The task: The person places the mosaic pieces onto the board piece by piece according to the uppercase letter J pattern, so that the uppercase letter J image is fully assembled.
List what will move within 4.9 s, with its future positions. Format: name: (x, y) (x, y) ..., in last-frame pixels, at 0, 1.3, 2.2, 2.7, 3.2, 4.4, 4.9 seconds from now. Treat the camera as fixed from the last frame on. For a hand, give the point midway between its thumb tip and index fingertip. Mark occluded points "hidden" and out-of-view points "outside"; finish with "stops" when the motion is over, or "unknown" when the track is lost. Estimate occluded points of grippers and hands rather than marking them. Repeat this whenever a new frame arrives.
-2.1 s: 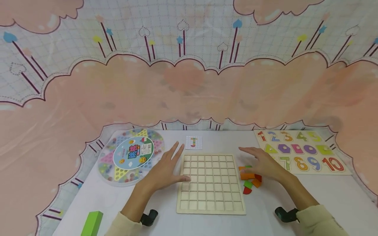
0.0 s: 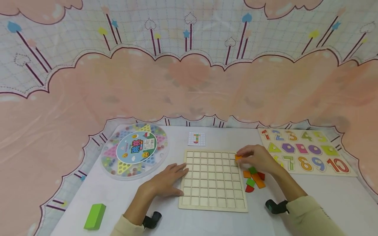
orange square tile: (239, 158) (204, 161) stops
right hand: (232, 158) (199, 162) (199, 162) (199, 162) (201, 160) (247, 164) (246, 170)

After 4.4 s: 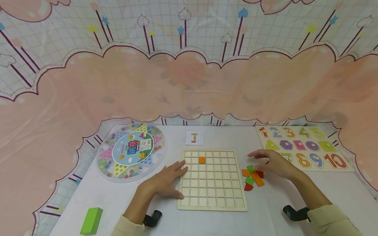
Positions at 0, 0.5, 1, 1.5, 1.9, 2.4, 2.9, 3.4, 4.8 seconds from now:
green square tile: (250, 168) (250, 168) (251, 169) (246, 162) (236, 157) (215, 159) (209, 160) stops
right hand: (245, 162) (244, 168) (244, 171) (240, 162) (231, 157) (212, 158) (205, 162) stops

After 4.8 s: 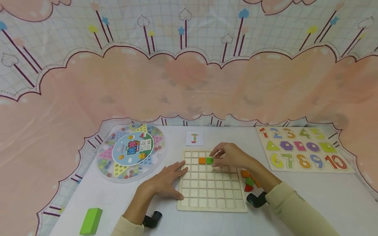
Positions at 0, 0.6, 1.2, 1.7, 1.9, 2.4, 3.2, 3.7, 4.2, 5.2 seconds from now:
orange square tile: (245, 174) (245, 174) (245, 174) (245, 174) (246, 175) (245, 173) (242, 162) (232, 159) (221, 158) (216, 161)
right hand: (208, 161) (226, 155) (240, 165) (239, 175) (239, 176) (239, 175) (237, 162) (226, 160) (215, 159) (212, 162)

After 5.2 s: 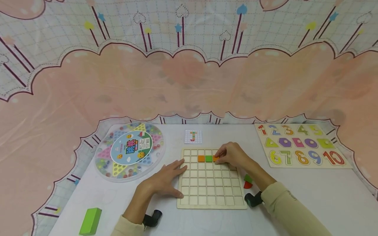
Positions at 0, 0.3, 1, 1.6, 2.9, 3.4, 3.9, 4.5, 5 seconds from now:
orange square tile: (253, 173) (253, 173) (253, 173) (253, 173) (253, 173) (254, 174) (254, 174) (253, 172) (239, 164)
right hand: (211, 160) (211, 160) (214, 160) (239, 154) (246, 172) (246, 174) (246, 175) (245, 172) (233, 164)

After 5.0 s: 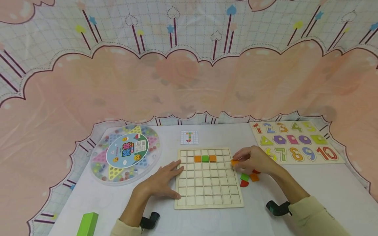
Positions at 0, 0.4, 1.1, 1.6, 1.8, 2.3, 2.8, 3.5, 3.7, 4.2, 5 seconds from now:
orange square tile: (234, 163) (216, 162) (205, 165) stops
right hand: (229, 163) (211, 163) (200, 166) (200, 167) (200, 167) (200, 167) (201, 169) (220, 152) (227, 151) (240, 166) (236, 178)

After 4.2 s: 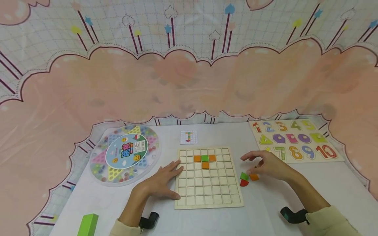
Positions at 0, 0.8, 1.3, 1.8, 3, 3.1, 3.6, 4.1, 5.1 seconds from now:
green square tile: (245, 176) (245, 176) (245, 176) (246, 175) (228, 169) (226, 168) (211, 169) (206, 172) (206, 173)
right hand: (239, 166) (235, 177) (236, 179) (237, 178) (223, 170) (221, 170) (207, 171) (201, 174) (201, 175)

